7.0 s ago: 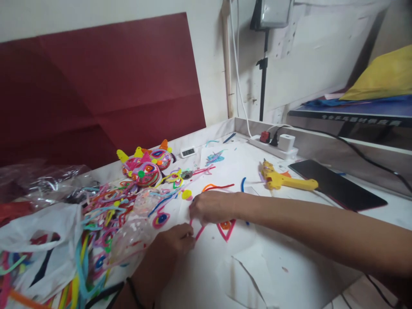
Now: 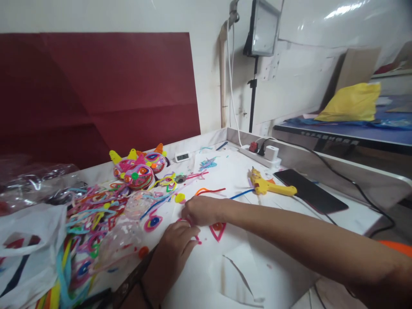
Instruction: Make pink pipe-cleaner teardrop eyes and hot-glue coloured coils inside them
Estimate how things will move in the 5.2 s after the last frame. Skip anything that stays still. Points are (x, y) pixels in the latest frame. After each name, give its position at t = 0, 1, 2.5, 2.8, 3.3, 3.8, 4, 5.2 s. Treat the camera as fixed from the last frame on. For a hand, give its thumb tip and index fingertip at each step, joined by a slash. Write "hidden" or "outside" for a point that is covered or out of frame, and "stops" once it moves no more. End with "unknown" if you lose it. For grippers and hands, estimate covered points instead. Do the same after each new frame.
pink pipe cleaner: (191, 232) (186, 218) (174, 232) (186, 229) (259, 272) (258, 268) (257, 266) (228, 196)
left hand: (192, 240)/(200, 235) (191, 236)/(200, 230) (186, 234)/(173, 214) (172, 217)/(174, 210) (188, 250)/(190, 225) (185, 256)/(191, 231) (190, 258)/(194, 233) (217, 208)/(213, 227)
right hand: (190, 228)/(188, 222) (243, 208)/(233, 214) (172, 220)/(172, 213) (187, 207)/(189, 205) (269, 254)/(263, 263) unknown

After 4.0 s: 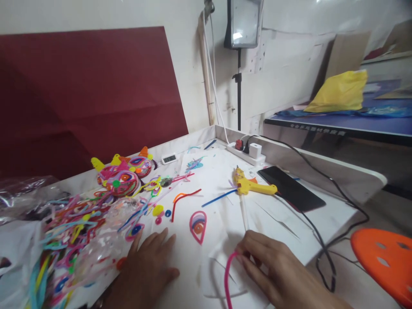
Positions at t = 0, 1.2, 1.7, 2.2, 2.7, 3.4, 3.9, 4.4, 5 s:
pink pipe cleaner: (227, 276) (205, 203) (207, 212) (205, 211) (200, 210) stops
left hand: (170, 267)/(176, 240) (192, 217)/(189, 236) (197, 224)/(193, 245) (197, 224)/(197, 245) (194, 218)/(193, 230) (196, 230)/(193, 231) (195, 231)/(190, 224) (195, 242)/(198, 238) (192, 241)/(197, 239)
right hand: (240, 255)/(242, 269) (213, 209)/(213, 212) (214, 215)/(213, 224) (209, 210)/(209, 220) (204, 212)/(200, 216) (206, 214)/(199, 217) (207, 212)/(199, 217) (207, 212)/(200, 217) (207, 214)/(201, 220)

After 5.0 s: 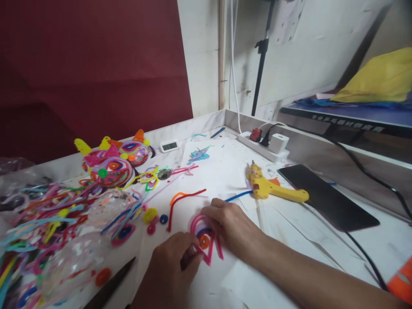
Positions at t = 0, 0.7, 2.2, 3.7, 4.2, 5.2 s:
left hand: (193, 254)/(200, 252) (192, 250)/(199, 243) (191, 249)/(200, 243) (194, 248)/(203, 234) (196, 250)/(202, 240) (197, 250)/(204, 242)
right hand: (213, 219)/(206, 227) (213, 223)/(207, 229) (220, 232)/(206, 230) (214, 247)/(212, 244) (216, 244)/(215, 245) (213, 246)/(207, 242)

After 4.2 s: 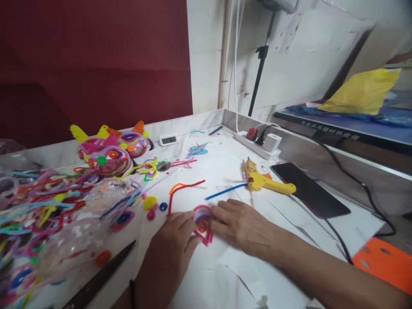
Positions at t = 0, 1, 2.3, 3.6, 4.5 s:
left hand: (194, 234)/(201, 226) (196, 234)/(202, 227) (196, 237)/(202, 227) (197, 235)/(202, 215) (197, 234)/(203, 221)
right hand: (213, 228)/(213, 230) (210, 230)/(205, 228) (212, 211)/(210, 211) (210, 213)/(207, 214) (210, 231)/(207, 230)

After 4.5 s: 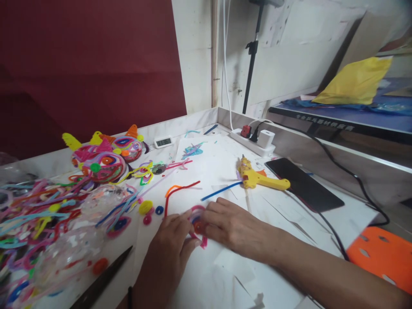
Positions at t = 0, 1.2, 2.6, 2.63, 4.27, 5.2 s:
pink pipe cleaner: (198, 208) (196, 201) (169, 193) (169, 192) stops
left hand: (194, 236)/(199, 223) (187, 228)/(197, 229) (170, 227)/(178, 234) (171, 227)/(178, 235) (181, 223)/(165, 214) unknown
right hand: (204, 233)/(202, 232) (207, 228)/(203, 229) (185, 230)/(183, 240) (185, 230)/(183, 240) (184, 224)/(187, 234) (196, 202)/(187, 201)

